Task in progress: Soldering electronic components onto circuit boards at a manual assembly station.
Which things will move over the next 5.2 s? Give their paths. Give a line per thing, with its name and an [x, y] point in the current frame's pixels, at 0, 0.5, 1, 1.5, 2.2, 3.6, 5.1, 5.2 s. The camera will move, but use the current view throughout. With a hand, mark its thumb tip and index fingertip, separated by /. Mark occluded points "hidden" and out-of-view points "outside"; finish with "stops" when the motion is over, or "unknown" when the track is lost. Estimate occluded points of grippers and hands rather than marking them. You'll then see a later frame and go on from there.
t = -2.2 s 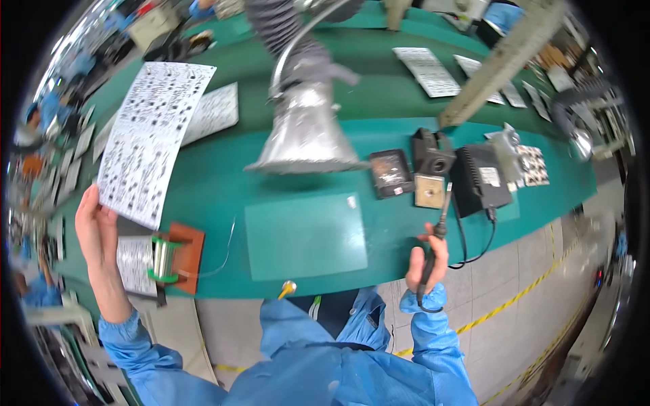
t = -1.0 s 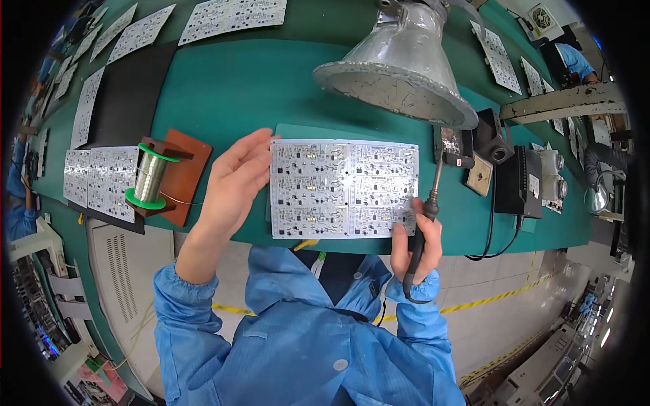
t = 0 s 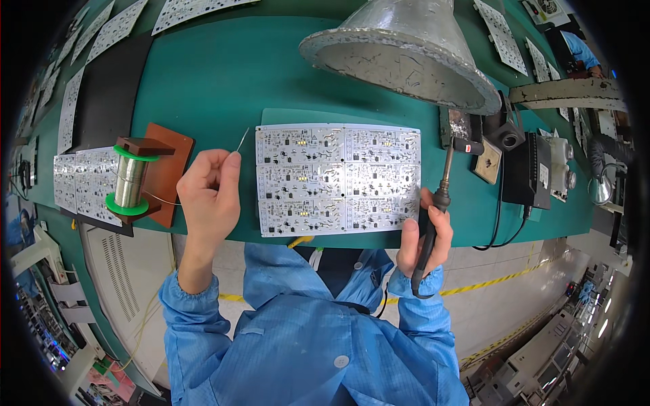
black-handled soldering iron: [439, 208] [439, 209] [416, 256] [411, 252] [477, 203] [409, 229] [414, 221] [415, 221]
thin solder wire: [208, 185] [193, 210] [239, 217] [239, 217] [212, 218] [237, 188] [236, 182] [236, 182]
left hand: [233, 160]/[232, 162] [247, 192]/[245, 191] [331, 229]/[333, 227] [330, 227]/[332, 226] [289, 206]/[291, 201] [332, 188]/[337, 181] [328, 183]/[334, 180] [329, 183]/[334, 179]
right hand: [412, 222]/[431, 205] [414, 227]/[433, 208] [409, 273]/[412, 260] [401, 266]/[406, 256] [468, 214]/[481, 190] [398, 239]/[398, 228] [403, 232]/[409, 219] [405, 233]/[412, 219]

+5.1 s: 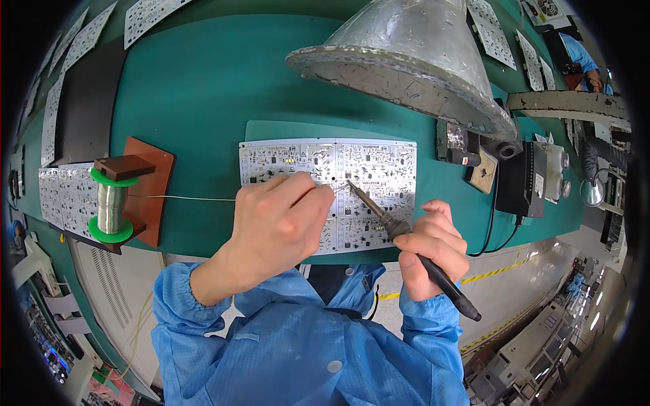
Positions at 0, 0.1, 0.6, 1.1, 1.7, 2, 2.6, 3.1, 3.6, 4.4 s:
black-handled soldering iron: [408, 244] [410, 243] [425, 223] [432, 207] [434, 217] [432, 208] [422, 199] [413, 212] [412, 210] [460, 195]
thin solder wire: [221, 199] [221, 199] [228, 189] [229, 187] [220, 199] [223, 182] [224, 175] [221, 179] [223, 179] [166, 239]
left hand: [319, 201]/[324, 198] [319, 200]/[325, 198] [326, 193]/[326, 196] [326, 190]/[329, 192] [316, 201]/[320, 202] [317, 172]/[324, 170] [320, 165]/[327, 161] [319, 170]/[318, 173] [319, 170]/[318, 173] [229, 192]/[230, 192]
right hand: [396, 256]/[403, 240] [399, 257]/[406, 239] [423, 233]/[421, 217] [439, 220]/[430, 204] [439, 232]/[435, 214] [428, 220]/[428, 202] [418, 205]/[413, 188] [410, 221]/[409, 202] [404, 215]/[405, 198] [444, 200]/[456, 182]

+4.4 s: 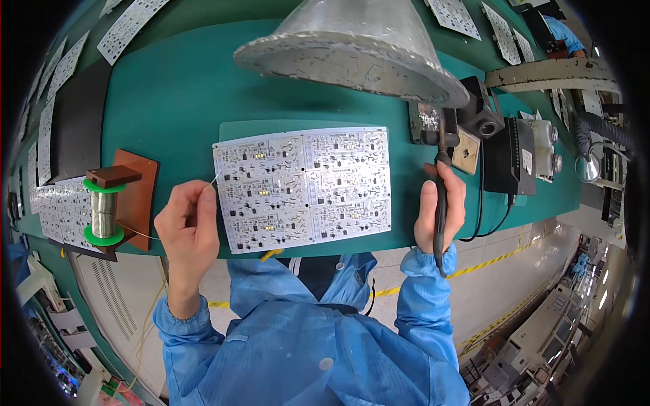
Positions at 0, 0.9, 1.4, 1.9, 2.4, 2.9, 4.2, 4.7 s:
black-handled soldering iron: [442, 178] [419, 199] [423, 197] [435, 192] [450, 177] [350, 243] [308, 249] [306, 244]
thin solder wire: [154, 239] [156, 239] [159, 239] [159, 236] [165, 236] [162, 245] [173, 239] [173, 239]
left hand: [210, 191]/[211, 191] [197, 200]/[202, 191] [201, 200]/[206, 186] [201, 204]/[211, 191] [210, 196]/[215, 187] [223, 224]/[222, 222] [237, 223]/[231, 224] [236, 218]/[231, 219]
right hand: [426, 184]/[436, 165] [403, 212]/[417, 194] [409, 214]/[424, 191] [415, 207]/[435, 183] [441, 179]/[450, 159] [348, 277]/[348, 248] [300, 272]/[310, 250] [303, 257]/[302, 244]

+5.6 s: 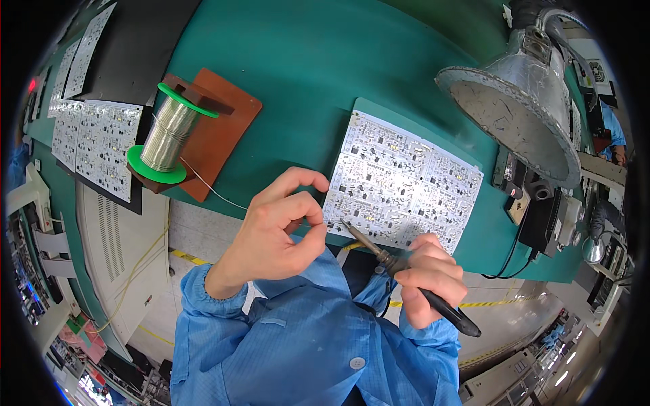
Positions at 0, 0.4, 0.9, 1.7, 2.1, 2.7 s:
black-handled soldering iron: [404, 274] [409, 274] [415, 244] [425, 227] [418, 223] [471, 237]
thin solder wire: [238, 205] [236, 204] [239, 196] [240, 185] [240, 183] [229, 184]
left hand: [317, 230]/[312, 231] [318, 221]/[313, 222] [329, 196]/[325, 194] [335, 174]/[337, 167] [332, 171]/[338, 166] [318, 160]/[323, 152]
right hand: [401, 286]/[399, 276] [402, 294]/[404, 277] [411, 267]/[414, 246] [416, 240]/[419, 223] [411, 239]/[414, 219] [470, 263]/[471, 237]

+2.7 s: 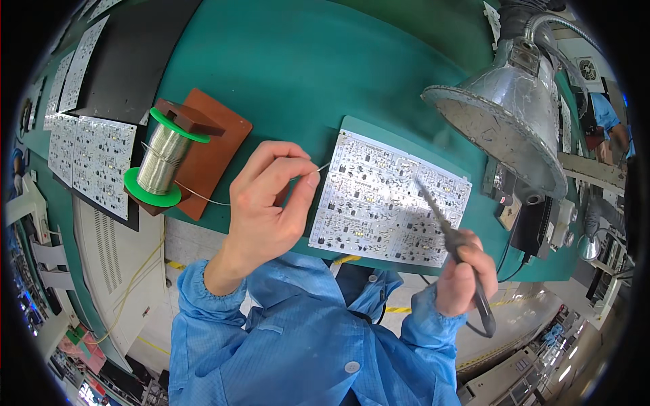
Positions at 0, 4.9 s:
black-handled soldering iron: [459, 249] [490, 223]
thin solder wire: [223, 204] [223, 228]
right hand: [458, 274]/[460, 248] [481, 228]/[493, 212]

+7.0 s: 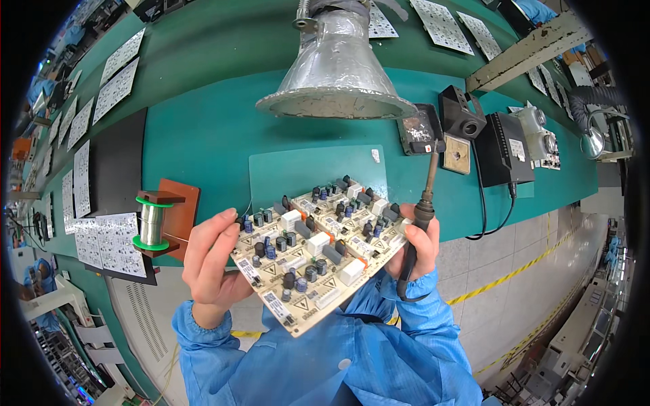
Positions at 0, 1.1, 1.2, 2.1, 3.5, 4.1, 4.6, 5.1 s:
white circuit board panel: [317, 249] [332, 239] [329, 238] [303, 237] [194, 40] stops
black-handled soldering iron: [421, 218] [430, 209] [429, 209] [438, 211] [424, 205] [423, 206] [420, 201] [418, 219]
white circuit board panel: [380, 22] [380, 22] [380, 22] [380, 22] [380, 22] outside outside [144, 227]
left hand: [261, 243]/[233, 222] [277, 233]/[256, 214] [270, 232]/[249, 211] [266, 238]/[225, 213] [246, 46]/[219, 39] [316, 42]/[316, 44] [196, 23]/[202, 24] [92, 274]/[98, 277]
right hand: [388, 234]/[408, 222] [405, 225]/[420, 210] [402, 225]/[418, 210] [423, 231]/[426, 207] [398, 223]/[418, 206] [394, 221]/[416, 207] [392, 217]/[414, 203] [375, 252]/[411, 226]

